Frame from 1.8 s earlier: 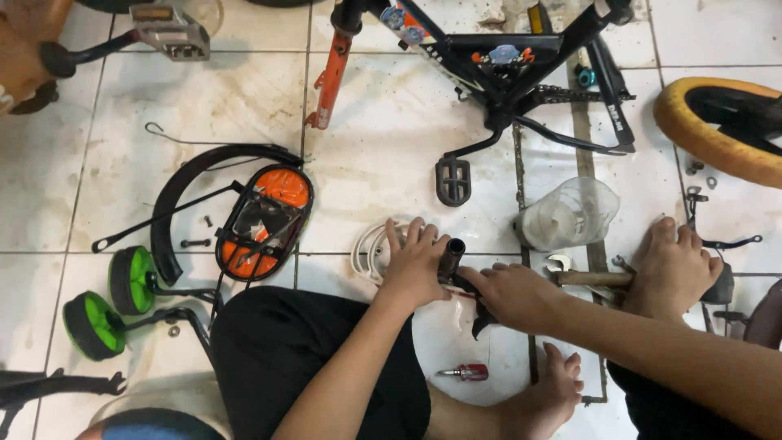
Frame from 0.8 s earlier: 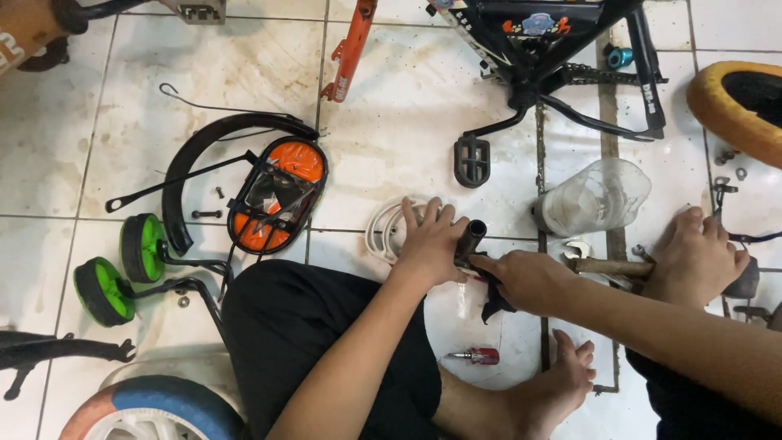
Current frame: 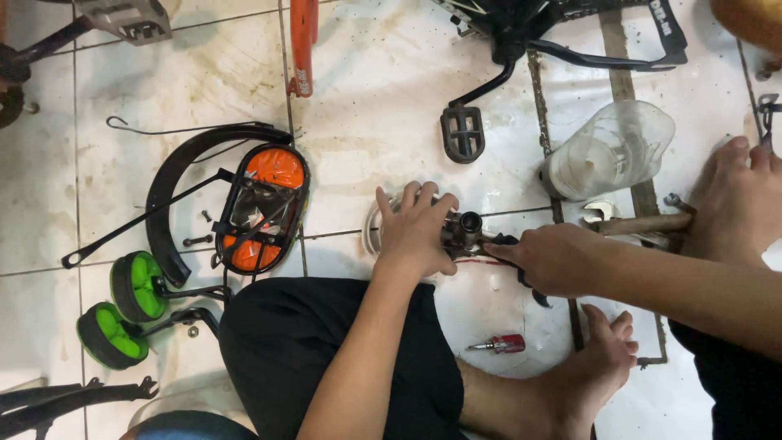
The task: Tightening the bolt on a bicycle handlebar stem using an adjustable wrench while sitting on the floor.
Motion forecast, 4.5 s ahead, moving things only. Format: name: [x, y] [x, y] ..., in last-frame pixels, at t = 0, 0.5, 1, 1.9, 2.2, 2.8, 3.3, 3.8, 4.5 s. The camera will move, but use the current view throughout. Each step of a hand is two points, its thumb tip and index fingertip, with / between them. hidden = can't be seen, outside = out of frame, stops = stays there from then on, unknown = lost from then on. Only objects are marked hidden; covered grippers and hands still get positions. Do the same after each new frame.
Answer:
white and red bicycle saddle with black seat post: [445, 232] [447, 238] [448, 235] [449, 237] [455, 236] [458, 238] [456, 240] [453, 236] [464, 234]
black rag: [525, 269] [537, 265] [549, 270] [525, 256] [538, 275] [537, 276] [539, 273] [538, 272] [536, 262]
left hand: [446, 272]/[455, 213] [446, 272]/[457, 213] [451, 270]/[457, 211] [458, 272]/[460, 213] [464, 273]/[466, 212] [469, 254]/[462, 251] [393, 198]/[387, 211] [348, 179]/[332, 169] [511, 254]/[504, 229]
right hand: [534, 271]/[494, 252] [549, 262]/[526, 254] [577, 291]/[533, 265] [538, 255]/[503, 239] [562, 273]/[541, 272] [535, 275]/[515, 264] [537, 272]/[521, 260] [540, 275]/[518, 260] [536, 277]/[535, 265]

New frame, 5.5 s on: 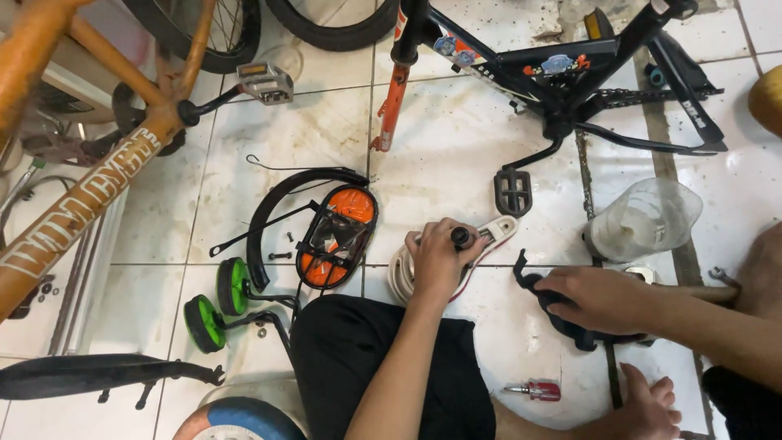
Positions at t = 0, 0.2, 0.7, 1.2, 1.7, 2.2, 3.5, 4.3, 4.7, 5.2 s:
white and red bicycle saddle with black seat post: [450, 254] [456, 255] [517, 288] [560, 269] [612, 188] outside [747, 214] [773, 198] [772, 191] [772, 191]
black rag: [572, 318] [572, 324] [597, 322] stops
clear plastic cup: [643, 221] [643, 221] [643, 221] [643, 221] [643, 221] [643, 221] [668, 215] [719, 217] [770, 216] [740, 216]
left hand: [490, 240]/[476, 245] [494, 242]/[486, 240] [601, 296]/[579, 297] [614, 274]/[610, 264] [617, 281]/[618, 230] [744, 252]/[684, 156] [708, 242]/[687, 169] [752, 251]/[721, 170] outside/[758, 171] [612, 240]/[625, 187]
right hand: [550, 310]/[535, 288] [564, 324]/[559, 318] [562, 337]/[555, 300] [589, 320]/[592, 290] [639, 260]/[638, 223] [772, 200]/outside [724, 244]/[748, 249] [771, 238]/outside outside [674, 237]/[697, 196]

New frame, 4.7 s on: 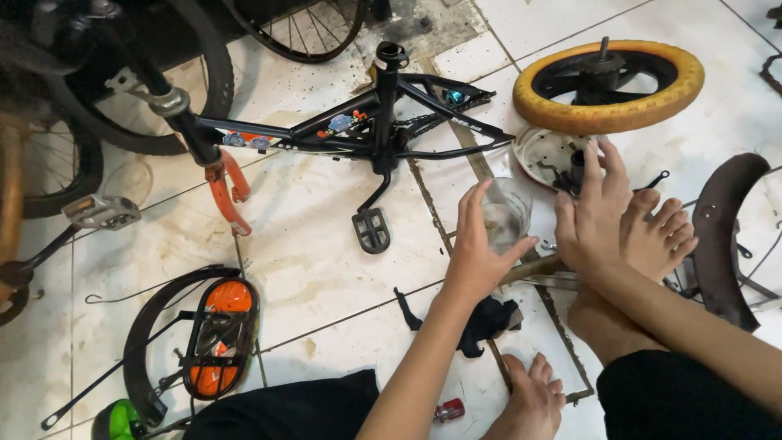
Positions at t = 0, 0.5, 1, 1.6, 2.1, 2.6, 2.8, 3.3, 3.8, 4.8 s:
black rear rack with orange seat pad: [224, 337] [224, 337] [224, 337] [224, 337] [224, 337] [224, 337] [224, 337] [217, 331] [206, 333] [198, 339]
curved black fender with wire stays: [152, 308] [152, 308] [152, 308] [152, 308] [152, 308] [152, 308] [152, 308] [154, 307] [166, 304] [133, 323]
left hand: [538, 238]/[490, 179] [424, 264]/[419, 216] [279, 312]/[273, 298] [271, 347]/[263, 321] [269, 344]/[262, 321] [237, 354]/[244, 340] [183, 378]/[192, 369] [118, 394]/[88, 383] [133, 390]/[136, 389] [160, 426]/[165, 430]
right hand: [562, 193]/[588, 140] [473, 243]/[470, 206] [478, 244]/[472, 198] [454, 271]/[449, 219] [454, 270]/[458, 233] [478, 284]/[452, 243] [445, 311]/[410, 281] [189, 359]/[248, 301] [194, 354]/[215, 323] [295, 279]/[300, 252]

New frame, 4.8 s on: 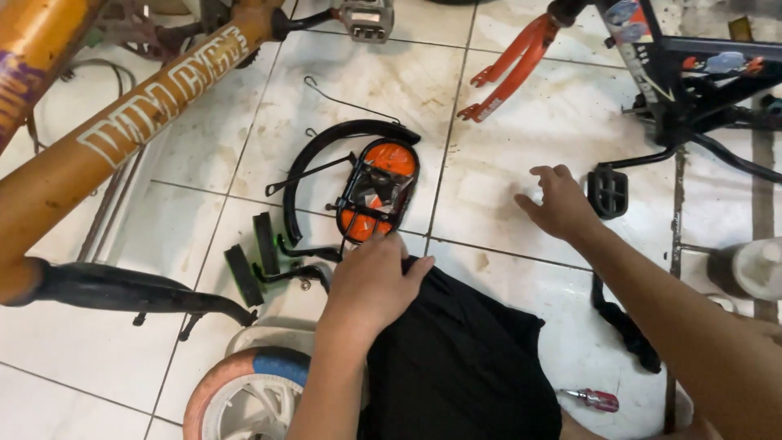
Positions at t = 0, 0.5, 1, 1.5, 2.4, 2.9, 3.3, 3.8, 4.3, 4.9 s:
black child's bicycle frame with orange fork and handlebar: [660, 67] [660, 67] [660, 67] [647, 54] [635, 138] [655, 159] [653, 169] [669, 162] [670, 150] [642, 106]
left hand: [425, 262]/[403, 265] [520, 233]/[510, 223] [552, 124]/[529, 90] [571, 50]/[546, 79] [574, 194]/[555, 207] [567, 240]/[548, 234] [611, 208]/[594, 207] [596, 262]/[578, 230] [612, 265]/[589, 242] [675, 250]/[632, 237]
right hand: [522, 197]/[536, 173] [550, 212]/[562, 190] [621, 203]/[638, 183] [695, 55]/outside [568, 112]/[599, 96] [592, 155]/[614, 146] [584, 167]/[601, 162] [639, 128]/[678, 149] [634, 143]/[668, 154] [658, 174]/[693, 153]

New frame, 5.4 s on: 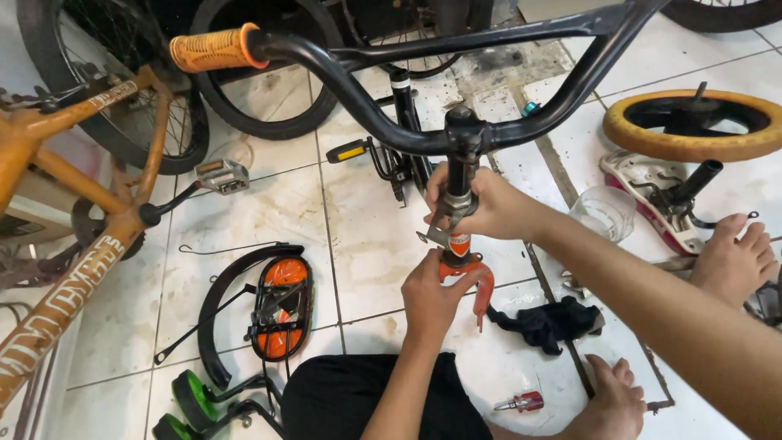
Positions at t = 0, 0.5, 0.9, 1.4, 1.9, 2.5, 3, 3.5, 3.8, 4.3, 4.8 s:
black child's bicycle frame with orange fork and handlebar: [430, 171] [439, 184] [430, 191] stops
rubber mallet with wooden handle: [672, 264] [672, 264] [672, 264] [672, 264] [672, 264] [672, 264] [644, 271] [654, 297] [647, 312] [623, 320] [623, 320]
small dark open-end wrench: hidden hidden hidden hidden hidden hidden hidden hidden hidden [663, 266] [686, 260]
left hand: [491, 268]/[455, 263] [493, 267]/[460, 264] [485, 269]/[459, 262] [484, 262]/[459, 261] [537, 312]/[527, 303] [578, 345]/[570, 331] [604, 338]/[596, 323] [630, 317]/[632, 283] [652, 331]/[645, 292] [648, 290]/[658, 270] [644, 279]/[655, 274]
right hand: [431, 231]/[430, 205] [449, 232]/[449, 206] [464, 233]/[455, 198] [490, 250]/[482, 210] [541, 263]/[530, 258] [581, 323]/[587, 320] [664, 284]/[659, 284] [667, 282]/[667, 282] [666, 284]/[666, 277] [684, 274]/[680, 267] [682, 280]/[683, 283]

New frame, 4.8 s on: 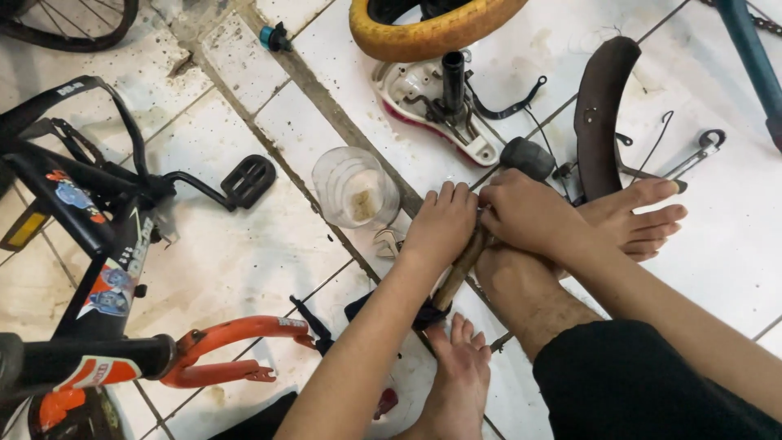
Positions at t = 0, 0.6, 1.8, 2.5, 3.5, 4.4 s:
black child's bicycle frame with orange fork and handlebar: [110, 251] [110, 251] [110, 251] [110, 251] [110, 251] [134, 259]
small dark open-end wrench: [481, 182] [479, 186] [454, 206] [274, 290] outside outside
left hand: [455, 215]/[465, 204] [452, 217]/[457, 203] [450, 237]/[456, 218] [288, 413]/[257, 327] outside [121, 391]/[46, 333]
right hand: [482, 211]/[488, 209] [488, 203]/[495, 199] [450, 227]/[444, 231] [271, 335]/[329, 346] outside outside

